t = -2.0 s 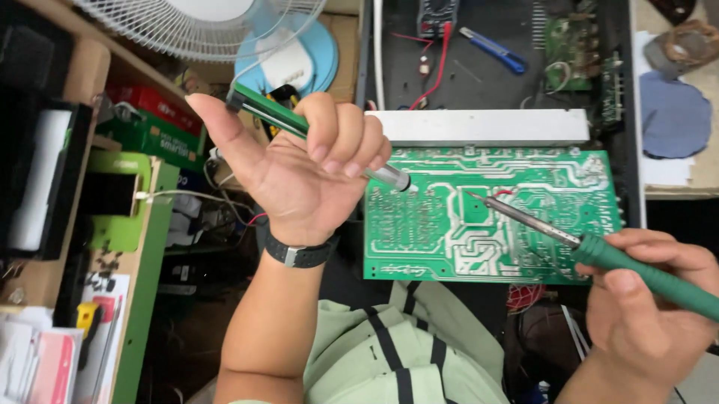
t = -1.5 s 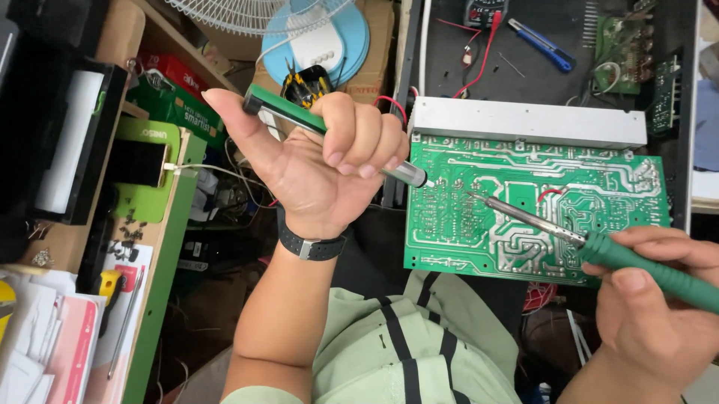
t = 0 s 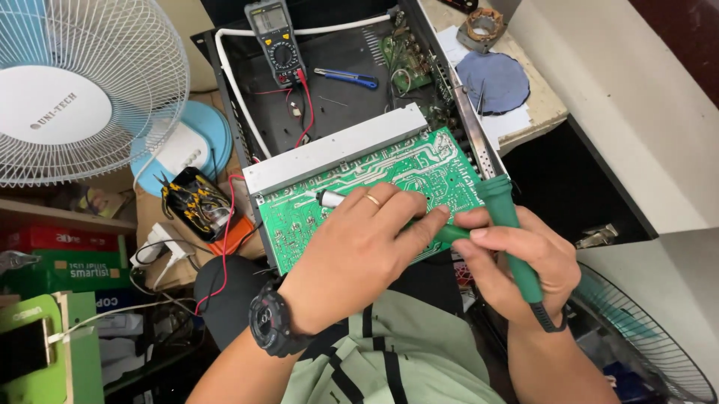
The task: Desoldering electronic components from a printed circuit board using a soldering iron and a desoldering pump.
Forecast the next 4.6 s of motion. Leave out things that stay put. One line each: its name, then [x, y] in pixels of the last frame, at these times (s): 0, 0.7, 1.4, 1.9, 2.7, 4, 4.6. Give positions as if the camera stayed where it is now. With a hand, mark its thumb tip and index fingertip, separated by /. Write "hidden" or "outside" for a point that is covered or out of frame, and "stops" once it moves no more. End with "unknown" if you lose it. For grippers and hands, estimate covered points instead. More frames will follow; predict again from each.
green-handled soldering iron: [500, 204] [483, 195] [434, 210] [455, 204] [454, 201] [446, 175] [439, 177]
green and silver desoldering pump: [395, 218] [288, 195] [226, 221] [174, 216] [196, 219] [176, 223] [171, 230]
left hand: [423, 228]/[437, 211] [309, 207]/[286, 178] [253, 227]/[222, 205] [89, 222]/[153, 201] [75, 225]/[183, 238] [60, 229]/[153, 242] [54, 240]/[143, 247]
right hand: [457, 246]/[479, 235] [470, 230]/[476, 211] [449, 249]/[443, 219] [481, 215]/[483, 184] [476, 203]/[482, 182] [465, 169]/[467, 152] [456, 169]/[459, 154]

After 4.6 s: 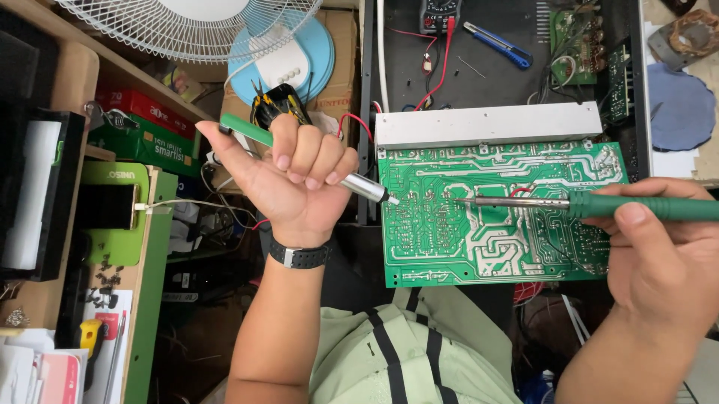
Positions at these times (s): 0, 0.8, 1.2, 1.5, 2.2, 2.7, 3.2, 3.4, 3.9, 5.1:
green-handled soldering iron: [591, 205] [594, 214] [591, 213] [589, 212] outside outside [605, 242] [600, 242] [597, 238] [595, 230]
green and silver desoldering pump: [309, 162] [344, 153] [352, 152] [360, 150] [398, 193] [376, 173] [381, 168] [377, 166] stops
left hand: [203, 131]/[282, 171] [239, 118]/[327, 164] [246, 114]/[337, 162] [259, 115]/[350, 162] [422, 205]/[410, 217] [396, 180]/[381, 194] [378, 149]/[398, 170] [372, 146]/[393, 163] stops
right hand: [623, 205]/[631, 189] [625, 217]/[638, 200] [619, 214]/[634, 202] [618, 213]/[632, 201] outside outside [639, 251]/[656, 239] [632, 250]/[649, 237] [627, 246]/[642, 235] [616, 236]/[631, 224]

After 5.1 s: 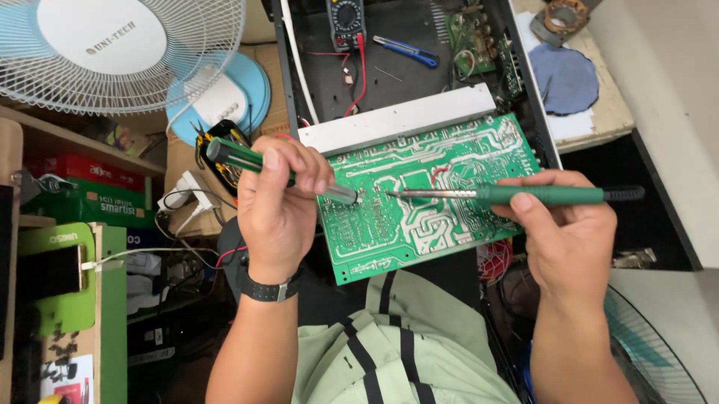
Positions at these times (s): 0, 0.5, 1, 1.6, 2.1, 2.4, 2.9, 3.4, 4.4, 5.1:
green-handled soldering iron: [503, 194] [504, 194] [504, 194] [508, 194] [499, 195] [497, 195] [495, 196] [496, 197] [511, 192] [718, 41]
green and silver desoldering pump: [285, 173] [287, 179] [286, 181] [285, 180] [282, 183] [282, 181] [281, 180] [284, 178] [283, 178] [306, 182]
left hand: [277, 154]/[299, 173] [281, 156]/[301, 181] [279, 156]/[301, 178] [278, 157]/[298, 180] [277, 157]/[298, 182] [277, 157]/[297, 180] [277, 155]/[296, 181] [278, 155]/[298, 177] [279, 154]/[299, 177] [307, 168]/[320, 187]
right hand: [518, 195]/[529, 183] [518, 194]/[527, 181] [517, 194]/[525, 182] [524, 194]/[530, 181] [515, 195]/[524, 180] [512, 193]/[521, 180] [510, 196]/[520, 180] [509, 197]/[521, 181] [531, 194]/[539, 181] outside

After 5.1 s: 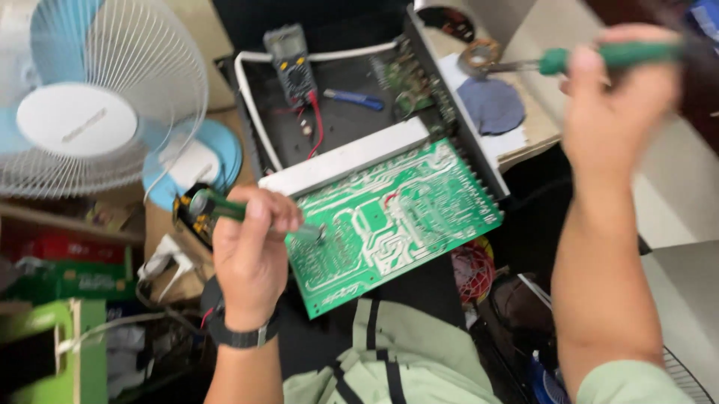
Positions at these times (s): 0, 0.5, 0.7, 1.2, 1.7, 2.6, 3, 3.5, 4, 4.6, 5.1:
green-handled soldering iron: [573, 59] [522, 24] [521, 20] [509, 19] [506, 36] stops
green and silver desoldering pump: [258, 217] [262, 220] [267, 216] [271, 209] [244, 205] [372, 256] [585, 195] [525, 155] [559, 122] [507, 120] [506, 126]
left hand: [257, 204]/[273, 219] [264, 206]/[282, 222] [271, 205]/[286, 220] [279, 202]/[292, 202] [267, 208]/[245, 162] [356, 279]/[386, 292] [392, 299]/[417, 287] [382, 276]/[393, 268] [378, 264]/[388, 258] [348, 270]/[357, 262] [316, 255]/[325, 243]
right hand: [588, 50]/[610, 40] [508, 25]/[530, 29] [505, 23]/[527, 16] [494, 24]/[515, 12] [463, 64]/[495, 42] [377, 251]/[357, 225] [573, 199]/[577, 191] [514, 149]/[518, 131] [554, 134]/[559, 109] [501, 129]/[512, 119] [539, 137]/[549, 124]

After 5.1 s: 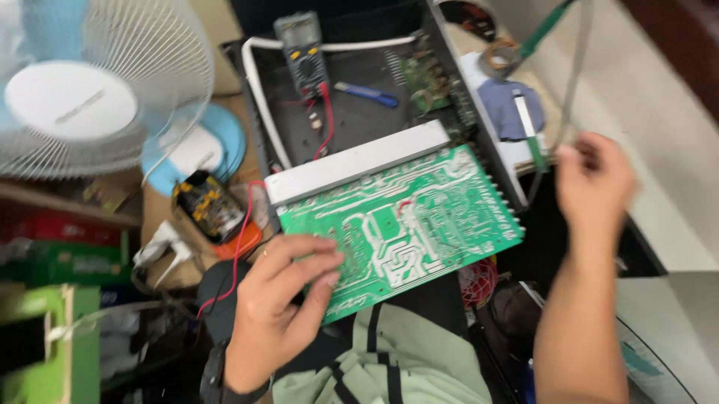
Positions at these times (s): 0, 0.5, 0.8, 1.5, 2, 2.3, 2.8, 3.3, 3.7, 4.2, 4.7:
green and silver desoldering pump: [529, 132] [529, 132] [529, 132] [529, 132] [529, 132] [529, 132] [529, 132] [529, 132] [533, 131] [628, 134] [438, 235]
left hand: [331, 273]/[342, 260] [317, 309]/[315, 289] [279, 334]/[273, 320] [312, 302]/[305, 261] [308, 283]/[308, 248] [310, 287]/[310, 251] [307, 286]/[313, 259] [269, 295]/[272, 279] [348, 294]/[348, 284] [384, 280]/[386, 268] [411, 266]/[420, 218]
right hand: [565, 150]/[578, 138] [361, 363]/[357, 346] outside/[302, 387] [347, 329]/[348, 320] [352, 329]/[359, 301] [361, 329]/[366, 306] [458, 243]/[459, 237] [600, 145]/[579, 156] [530, 164]/[541, 154] [624, 178]/[631, 171] [465, 269]/[479, 191]

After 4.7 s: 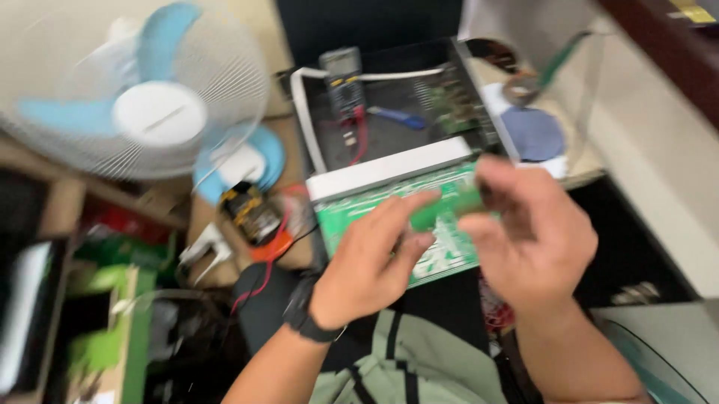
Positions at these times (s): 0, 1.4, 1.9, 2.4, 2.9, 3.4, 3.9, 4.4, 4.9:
green-handled soldering iron: [553, 67] [555, 61] [572, 34] [491, 231] [501, 229] [498, 251] [484, 256] [483, 259] [482, 261]
green and silver desoldering pump: [452, 205] [326, 151] [319, 162] [264, 182] [271, 200] [289, 194] [290, 196] [292, 189] [306, 190]
left hand: [429, 237]/[437, 197] [320, 152]/[347, 131] [336, 169]/[329, 152] [262, 183]/[269, 171] [249, 192]/[286, 203] [295, 195]/[310, 195] [295, 197]/[311, 196] [303, 193]/[320, 189] [313, 195]/[329, 185]
right hand: [471, 225]/[486, 170] [555, 49]/[570, 43] [573, 32]/[578, 17] [508, 243]/[514, 223] [516, 231]/[528, 219] [510, 255]/[525, 245] [496, 257]/[512, 251] [490, 260]/[508, 253] [487, 263]/[506, 253]

